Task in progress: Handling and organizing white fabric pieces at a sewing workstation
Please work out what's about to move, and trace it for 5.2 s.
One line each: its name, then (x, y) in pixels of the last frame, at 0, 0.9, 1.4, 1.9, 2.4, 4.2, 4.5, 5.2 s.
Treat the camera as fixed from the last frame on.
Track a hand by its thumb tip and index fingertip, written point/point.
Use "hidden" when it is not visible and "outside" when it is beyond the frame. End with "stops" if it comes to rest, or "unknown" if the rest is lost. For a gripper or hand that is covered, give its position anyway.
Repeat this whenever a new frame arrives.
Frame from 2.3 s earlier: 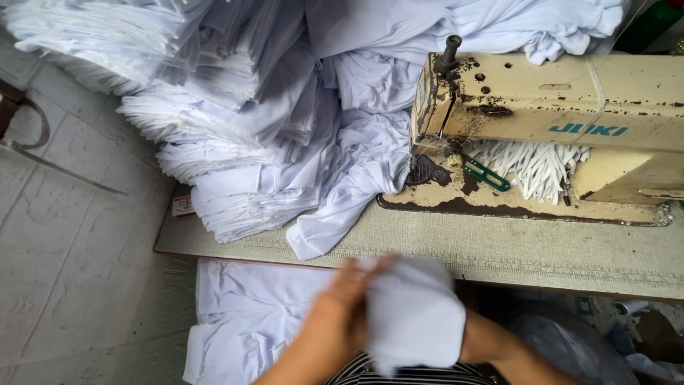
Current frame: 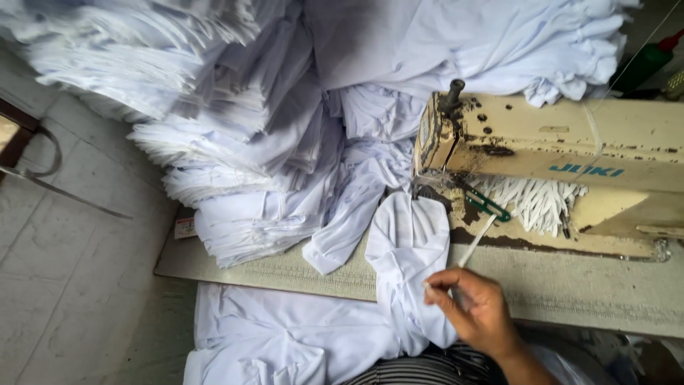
white fabric sleeve: (409, 267) (409, 267) (409, 267) (409, 267) (409, 267) (420, 265) (419, 270) (385, 266)
white elastic strip: (470, 251) (386, 252) (401, 315) (401, 307) (415, 221) (431, 214) (435, 217) hidden
left hand: outside/(377, 374) (281, 243)/(290, 239) (400, 281)/(398, 249) (405, 267)/(409, 246) (409, 202)/(408, 201) (427, 213)/(427, 185) (448, 227)/(426, 193) (408, 217)/(416, 203)
right hand: (431, 296)/(426, 289) (480, 268)/(479, 259) (423, 283)/(415, 275) (413, 278)/(414, 264) (420, 207)/(421, 210) (503, 220)/(513, 212) (655, 240)/(642, 231) (467, 201)/(470, 195)

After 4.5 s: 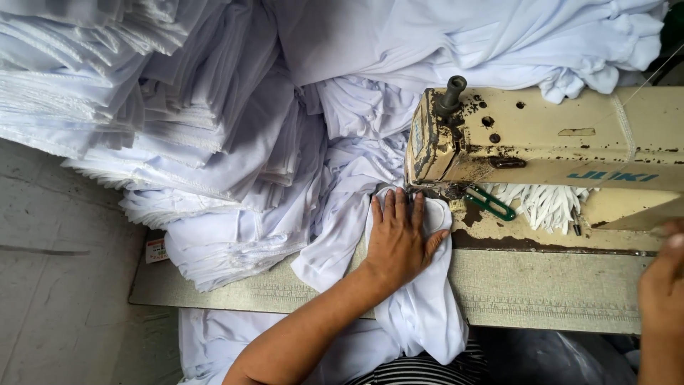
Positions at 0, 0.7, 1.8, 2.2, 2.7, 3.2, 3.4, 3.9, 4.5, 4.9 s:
white fabric sleeve: (417, 278) (379, 276) (382, 272) (369, 240) (361, 263) (355, 264) (350, 247) (341, 238) (365, 226) (349, 245)
green thread snips: (491, 203) (476, 201) (502, 209) stops
left hand: (447, 232)/(421, 192) (402, 222)/(411, 205) (372, 240)/(372, 220) (311, 274)/(323, 257) (390, 255)/(387, 248) (404, 358)/(419, 331) (423, 290)/(367, 299) (399, 246)/(414, 223) (378, 247)/(383, 224) (410, 230)/(402, 218)
right hand: (681, 238)/(664, 225) (468, 199)/(470, 192) (428, 257)/(434, 221) (411, 287)/(407, 272) (417, 325)/(418, 324) (426, 322)/(415, 298) (417, 324)/(412, 313) (420, 300)/(409, 295) (408, 257)/(396, 226) (413, 319)/(410, 305)

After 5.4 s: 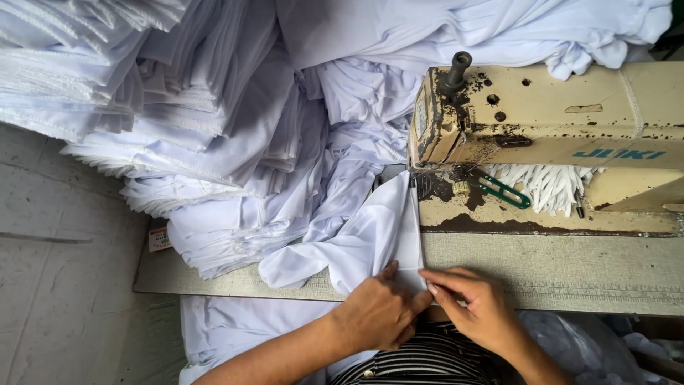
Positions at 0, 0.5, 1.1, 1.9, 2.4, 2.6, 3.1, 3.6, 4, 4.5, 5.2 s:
white fabric sleeve: (355, 241) (348, 224) (371, 203) (367, 238) (353, 227) (352, 224) (359, 202) (360, 222) (360, 205) (366, 205) (366, 191)
left hand: (416, 326)/(425, 293) (405, 250)/(420, 232) (379, 222)/(381, 206) (414, 324)/(430, 298) (401, 246)/(412, 231) (408, 245)/(418, 224) (380, 214)/(384, 207) (403, 243)/(407, 229) (402, 233)/(415, 204) (416, 252)/(401, 244) (392, 184)/(392, 176)
right hand: (433, 293)/(421, 272) (420, 283)/(409, 275) (411, 222)/(399, 209) (431, 291)/(432, 252) (418, 299)/(410, 291) (418, 291)/(409, 282) (421, 213)/(409, 208) (420, 303)/(411, 293) (421, 264)/(411, 257) (414, 273)/(413, 272) (404, 223)/(393, 210)

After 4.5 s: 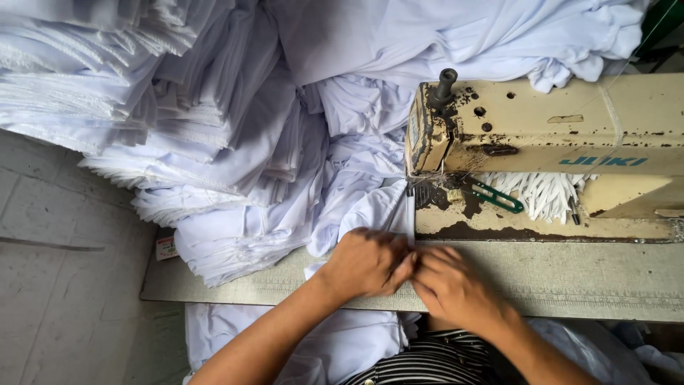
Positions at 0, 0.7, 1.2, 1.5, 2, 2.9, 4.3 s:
white fabric sleeve: (366, 216) (366, 203) (360, 230) stops
white fabric sleeve: hidden hidden (337, 335) (342, 341) (367, 347) outside (380, 382)
left hand: (413, 260)/(399, 253) (391, 195)/(390, 188) (376, 359)/(384, 356) (406, 353)/(377, 343) (359, 334)/(368, 331) (292, 375)/(290, 345) (279, 378)/(280, 325)
right hand: (412, 281)/(412, 280) (402, 233)/(392, 221) (407, 362)/(402, 337) (394, 368)/(390, 325) (387, 346)/(399, 345) outside/(344, 379) outside/(473, 384)

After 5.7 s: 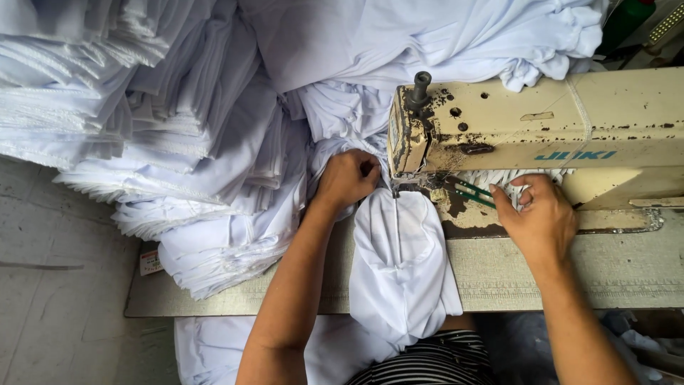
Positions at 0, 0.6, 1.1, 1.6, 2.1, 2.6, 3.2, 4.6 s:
white fabric sleeve: (402, 265) (409, 277) (395, 272) (395, 272) (395, 272) (395, 272) (395, 272) (398, 261)
white elastic strip: hidden (478, 211) (429, 223) (375, 262) (386, 298) (390, 329) (395, 236) (393, 221)
left hand: (374, 171)/(377, 170) (428, 300)/(433, 276) (431, 301)/(437, 253) (282, 287)/(285, 274) (317, 273)/(324, 274) (395, 289)/(399, 268) (392, 206)/(392, 207) (376, 202)/(387, 203)
right hand: (495, 189)/(518, 186) (498, 227)/(494, 220) (430, 298)/(423, 293) (472, 262)/(467, 246) (461, 260)/(455, 256) (396, 298)/(396, 288) (404, 212)/(404, 210) (418, 202)/(403, 204)

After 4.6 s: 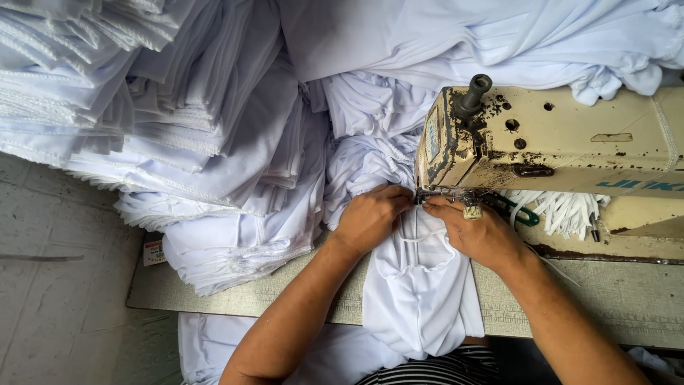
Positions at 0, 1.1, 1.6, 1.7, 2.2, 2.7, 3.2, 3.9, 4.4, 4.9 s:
white fabric sleeve: (420, 278) (426, 286) (387, 292) (387, 288) (388, 292) (388, 295) (374, 268) (366, 274) (359, 272) (356, 266)
white elastic strip: (415, 230) (440, 226) hidden hidden hidden hidden hidden hidden hidden hidden
green thread snips: (516, 211) (516, 211) (490, 204) (484, 204) (450, 201) (484, 206) (523, 212) stops
left hand: (398, 207)/(409, 209) (449, 236)/(432, 193) (410, 226)/(417, 218) (409, 225)/(416, 218) (417, 225)/(432, 217) (384, 251)/(386, 234) (319, 295)/(333, 272) (416, 354)/(421, 336) (425, 329)/(394, 319) (403, 256)/(420, 238)
right hand: (445, 212)/(428, 212) (638, 226)/(641, 228) (498, 199)/(491, 199) (506, 194)/(495, 197) (448, 210)/(466, 217) (472, 229)/(483, 202) (404, 313)/(409, 300) (437, 317)/(437, 288) (432, 330)/(422, 320) (423, 316)/(411, 307)

